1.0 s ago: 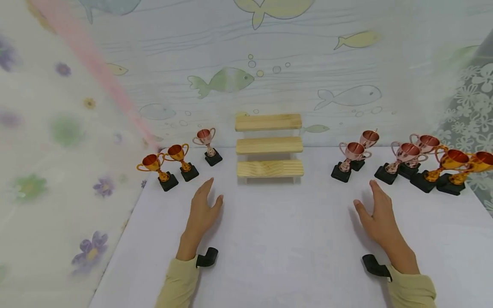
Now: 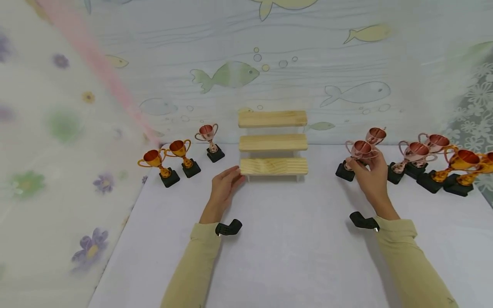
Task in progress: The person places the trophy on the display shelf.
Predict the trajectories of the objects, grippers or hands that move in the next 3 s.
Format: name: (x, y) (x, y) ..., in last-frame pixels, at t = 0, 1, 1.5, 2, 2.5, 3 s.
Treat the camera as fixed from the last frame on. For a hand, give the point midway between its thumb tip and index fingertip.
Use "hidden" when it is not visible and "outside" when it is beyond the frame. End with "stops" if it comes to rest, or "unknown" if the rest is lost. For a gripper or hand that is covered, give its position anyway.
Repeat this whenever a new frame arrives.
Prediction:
rose-gold trophy with black base: (354, 160) (354, 161) (346, 163) (331, 154) (299, 134) (273, 107)
right hand: (353, 151) (353, 150) (344, 154) (332, 143) (298, 124) (270, 96)

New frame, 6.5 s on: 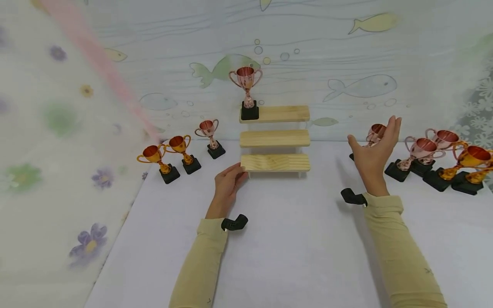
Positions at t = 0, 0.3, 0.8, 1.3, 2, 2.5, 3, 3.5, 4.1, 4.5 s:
rose-gold trophy with black base: (371, 143) (371, 143) (366, 140) (362, 139) (350, 144) (343, 145) (336, 137) (316, 117) (290, 93) (282, 93)
right hand: (368, 125) (370, 127) (367, 126) (361, 127) (346, 134) (342, 137) (335, 127) (318, 103) (292, 78) (283, 76)

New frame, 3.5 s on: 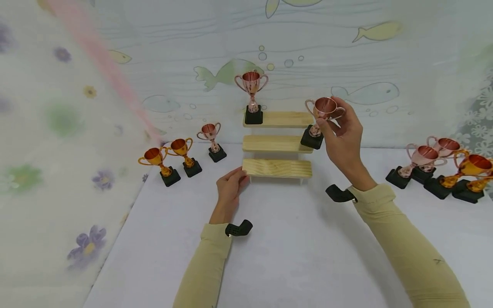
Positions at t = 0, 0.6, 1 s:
rose-gold trophy with black base: (319, 122) (293, 98) (285, 98)
right hand: (321, 109) (296, 83) (287, 81)

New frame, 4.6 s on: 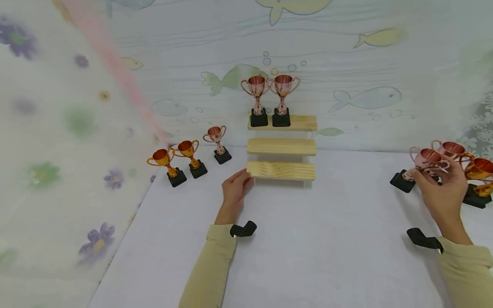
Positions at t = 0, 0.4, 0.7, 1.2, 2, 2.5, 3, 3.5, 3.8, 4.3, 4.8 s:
rose-gold trophy with black base: (416, 169) (411, 166) (410, 167) (409, 167) (371, 162) (348, 153) (335, 136) (327, 123) (328, 116) (316, 100) (307, 100)
right hand: (421, 161) (412, 155) (412, 155) (411, 157) (374, 151) (351, 141) (337, 123) (329, 109) (330, 99) (316, 86) (307, 87)

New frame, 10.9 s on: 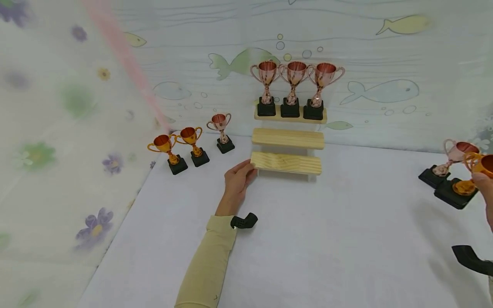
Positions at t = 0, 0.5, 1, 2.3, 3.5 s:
gold trophy with black base: hidden (410, 167) (348, 153) (281, 123) (265, 117)

